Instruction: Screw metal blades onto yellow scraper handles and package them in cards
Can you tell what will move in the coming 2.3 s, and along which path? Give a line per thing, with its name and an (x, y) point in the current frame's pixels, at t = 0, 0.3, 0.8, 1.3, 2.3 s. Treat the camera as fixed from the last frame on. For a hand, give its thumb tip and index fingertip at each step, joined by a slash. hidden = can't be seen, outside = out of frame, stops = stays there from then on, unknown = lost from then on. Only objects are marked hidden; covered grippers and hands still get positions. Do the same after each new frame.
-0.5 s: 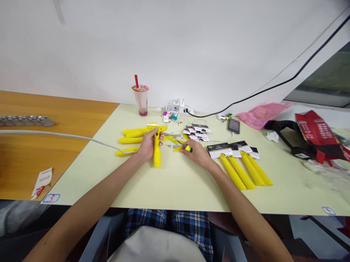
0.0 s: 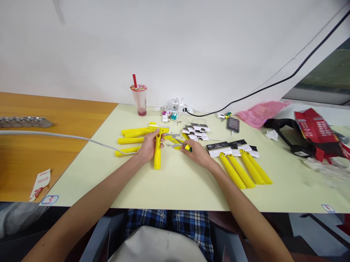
yellow scraper handle with blade: (158, 147) (159, 149) (161, 151) stops
yellow and black screwdriver: (184, 145) (185, 146) (186, 147) (185, 146) (193, 139)
left hand: (162, 128)/(162, 132) (165, 130)/(164, 134) (167, 131)/(166, 136) (168, 131)/(167, 136) (171, 134)/(169, 139)
right hand: (182, 149)/(182, 149) (183, 149)/(183, 148) (183, 149)/(182, 149) (183, 149)/(183, 147) (185, 140)/(188, 142)

